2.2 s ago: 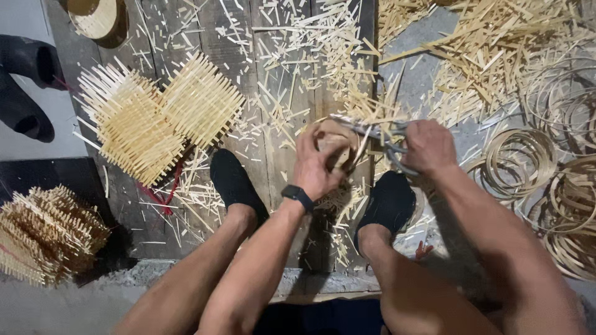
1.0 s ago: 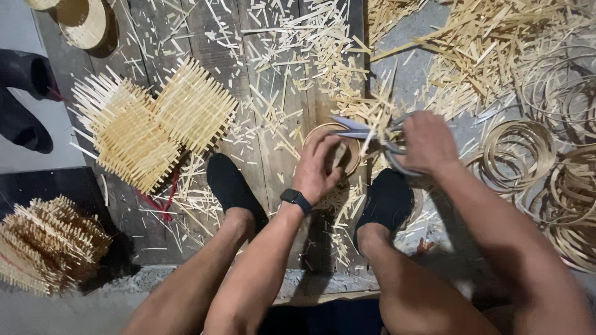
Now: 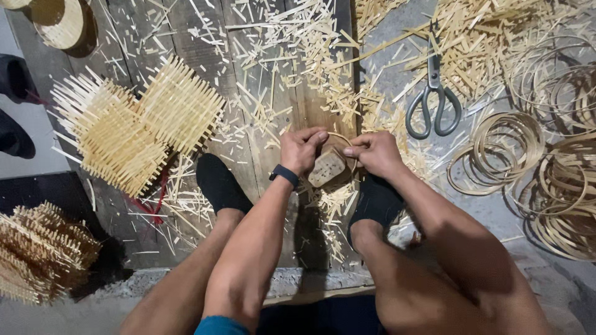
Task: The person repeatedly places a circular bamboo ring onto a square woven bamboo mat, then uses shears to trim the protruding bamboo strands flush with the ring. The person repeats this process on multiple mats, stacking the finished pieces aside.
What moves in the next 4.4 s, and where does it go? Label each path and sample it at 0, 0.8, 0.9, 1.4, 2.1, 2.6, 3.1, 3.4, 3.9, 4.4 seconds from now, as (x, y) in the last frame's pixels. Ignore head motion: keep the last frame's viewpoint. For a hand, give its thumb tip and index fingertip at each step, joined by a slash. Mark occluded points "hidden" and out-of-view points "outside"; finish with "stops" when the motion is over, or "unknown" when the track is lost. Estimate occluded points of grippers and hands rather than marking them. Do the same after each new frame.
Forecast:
round woven bamboo tray: (331, 160) (326, 167) (327, 167) (319, 165) (325, 150) outside outside stops
round wooden mold with block base: (328, 167) (328, 165) (328, 164) (326, 162) (348, 167) (351, 166) (330, 159) (327, 151) hidden hidden
square woven bamboo mat: (182, 105) (182, 105) (182, 105) (182, 105) (182, 105) (182, 105) (182, 105) (187, 102) (293, 144) (320, 151)
left hand: (324, 136)/(322, 131) (308, 168)/(316, 172) (308, 173)/(317, 174) (306, 171)/(309, 164) (320, 137)/(326, 140) (237, 54)/(224, 41) (310, 147)/(305, 139) (200, 131)/(178, 99) (291, 178)/(303, 158) (299, 158)/(288, 160)
right hand: (344, 152)/(346, 146) (350, 162)/(355, 162) (350, 170)/(350, 171) (346, 165)/(351, 178) (345, 166)/(352, 156) (369, 166)/(355, 150) (344, 158)/(343, 142) (352, 163)/(350, 162) (373, 144)/(354, 146) (353, 156)/(359, 152)

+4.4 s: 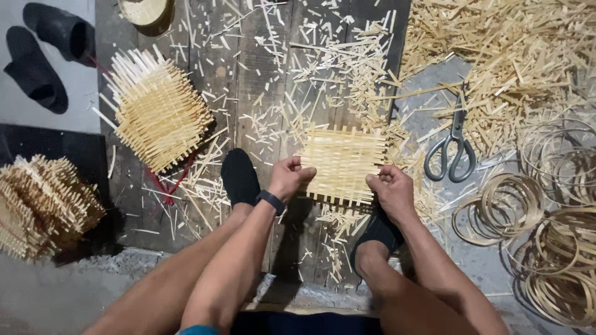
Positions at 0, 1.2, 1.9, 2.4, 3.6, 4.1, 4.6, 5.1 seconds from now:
square woven bamboo mat: (343, 165) (359, 181) stops
thin bamboo ring: hidden hidden outside (421, 278) (355, 174) (355, 164) stops
left hand: (316, 168)/(305, 168) (285, 149)/(267, 133) (304, 146)/(293, 130) (387, 156)/(410, 211) (318, 138)/(326, 149) (325, 159)/(322, 152) (327, 155)/(322, 147) (324, 153)/(320, 147)
right hand: (368, 177)/(374, 175) (512, 226)/(512, 223) (593, 203)/outside (395, 218)/(416, 205) (387, 182)/(388, 186) (384, 168)/(391, 163) stops

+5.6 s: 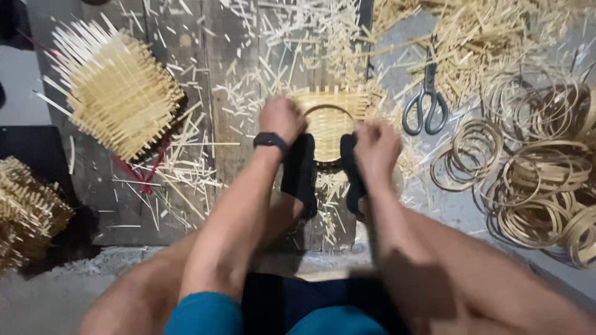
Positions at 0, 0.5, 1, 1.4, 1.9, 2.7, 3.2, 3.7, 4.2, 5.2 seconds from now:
large metal shears: (427, 92) (427, 92) (427, 92) (427, 92) (427, 92) (416, 98) (423, 136) (394, 151) (388, 133) (377, 125)
round wooden mold with block base: hidden hidden hidden hidden hidden (333, 111) (335, 116) (333, 117) (337, 119) (336, 125)
square woven bamboo mat: (329, 124) (343, 130) (339, 133) (325, 134) (327, 138) (326, 118) (328, 121) (329, 121) (333, 122) (330, 129)
thin bamboo ring: (328, 133) (340, 137) (340, 136) (325, 135) (328, 139) (330, 117) (331, 119) (331, 119) (336, 120) (334, 127)
left hand: (300, 119)/(294, 117) (334, 104)/(332, 105) (334, 103)/(330, 106) (307, 107)/(299, 106) (303, 126)/(300, 130) (329, 137)/(330, 101) (331, 134)/(336, 106) (337, 133)/(325, 103) (342, 137)/(327, 109) (347, 145)/(348, 114)
right hand: (358, 127)/(364, 134) (330, 159)/(327, 171) (359, 117)/(362, 126) (317, 99)/(326, 98) (391, 83)/(389, 77) (406, 132)/(423, 117) (391, 153)/(391, 156) (387, 164)/(407, 161) (394, 147)/(407, 136) (390, 136)/(400, 129)

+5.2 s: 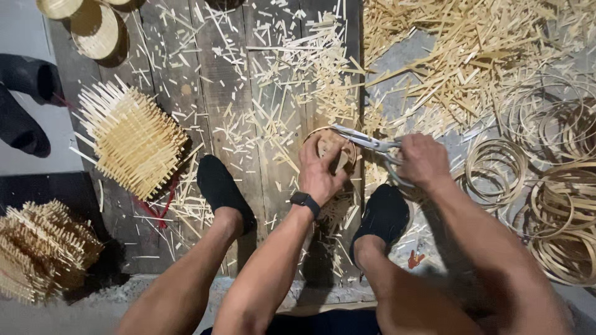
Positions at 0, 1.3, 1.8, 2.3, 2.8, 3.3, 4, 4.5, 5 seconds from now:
large metal shears: (380, 146) (376, 146) (378, 149) (375, 148) (371, 146) (397, 136) (426, 111) stops
round wooden mold with block base: (331, 152) (330, 154) (326, 160) (327, 162) (324, 156) (326, 159) (332, 174) (334, 162) (357, 168)
square woven bamboo mat: (329, 154) (325, 151) (321, 154) (325, 157) (324, 154) (328, 154) (339, 173) (336, 161) (340, 154)
thin bamboo ring: (329, 154) (325, 151) (321, 154) (325, 157) (324, 154) (328, 154) (339, 173) (336, 161) (340, 154)
left hand: (344, 171)/(342, 141) (329, 172)/(328, 142) (334, 179)/(323, 147) (338, 178)/(331, 150) (336, 177)/(336, 152) (329, 168)/(321, 142) (323, 144)/(323, 143) (318, 177)/(320, 173) (339, 163)/(333, 151)
right hand: (395, 156)/(407, 148) (390, 156)/(403, 148) (396, 154)/(402, 147) (393, 155)/(402, 147) (388, 159)/(402, 143) (402, 152)/(414, 145) (358, 160)/(357, 162) (353, 169)/(355, 176) (368, 164)/(356, 171)

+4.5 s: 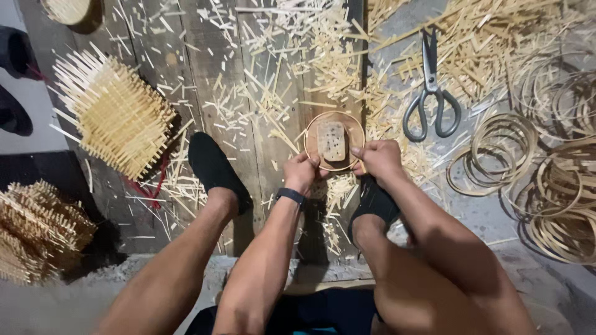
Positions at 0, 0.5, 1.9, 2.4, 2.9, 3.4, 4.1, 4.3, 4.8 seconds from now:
round wooden mold with block base: (333, 142) (358, 149) (350, 149) (326, 148) (331, 147) hidden hidden hidden hidden
square woven bamboo mat: (334, 142) (339, 135) outside stops
thin bamboo ring: (334, 142) (339, 135) outside stops
square woven bamboo mat: (124, 123) (124, 123) (124, 123) (124, 123) (126, 117) (284, 144) (319, 144) (327, 159) (327, 159)
left hand: (317, 158)/(320, 154) (338, 144)/(332, 132) (284, 113)/(282, 119) (232, 114)/(226, 114) (144, 135)/(142, 142) (260, 150)/(254, 145) (292, 152)/(280, 154) (279, 150)/(269, 137) (284, 129)/(273, 115)
right hand: (353, 150)/(355, 157) (370, 144)/(356, 153) (356, 156)/(343, 155) (339, 155)/(344, 157) (363, 165)/(361, 170) (362, 138)/(353, 138) (349, 142)/(356, 132) (428, 130)/(441, 123) (508, 176)/(503, 169)

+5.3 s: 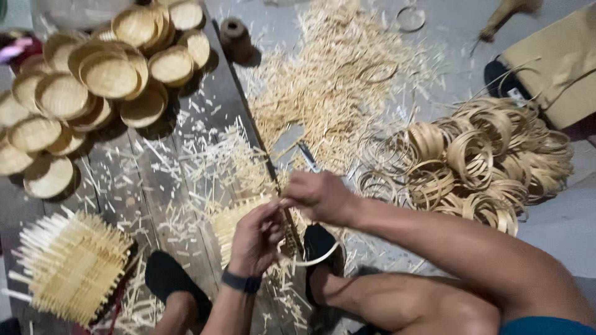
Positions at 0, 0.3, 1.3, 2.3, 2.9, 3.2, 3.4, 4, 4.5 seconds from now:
square woven bamboo mat: (235, 225) (235, 225) (235, 225) (235, 225) (235, 225) (235, 225) (235, 225) (235, 225) (246, 212)
thin bamboo ring: (307, 237) (278, 251) (242, 211) (251, 216) (256, 220) (258, 221) (258, 221) (261, 225) (260, 220)
left hand: (269, 203)/(271, 210) (221, 185)/(243, 218) (204, 202)/(213, 207) (222, 213)/(221, 209) (233, 230)/(231, 227) (236, 228)/(231, 227) (237, 230)/(232, 229) (238, 228)/(232, 228) (245, 201)/(246, 200)
right hand: (281, 206)/(286, 198) (243, 225)/(259, 216) (271, 180)/(270, 201) (270, 202)/(273, 201) (272, 209)/(275, 204) (274, 210)/(277, 205) (275, 211)/(279, 206) (280, 212)/(282, 208) (259, 241)/(262, 252)

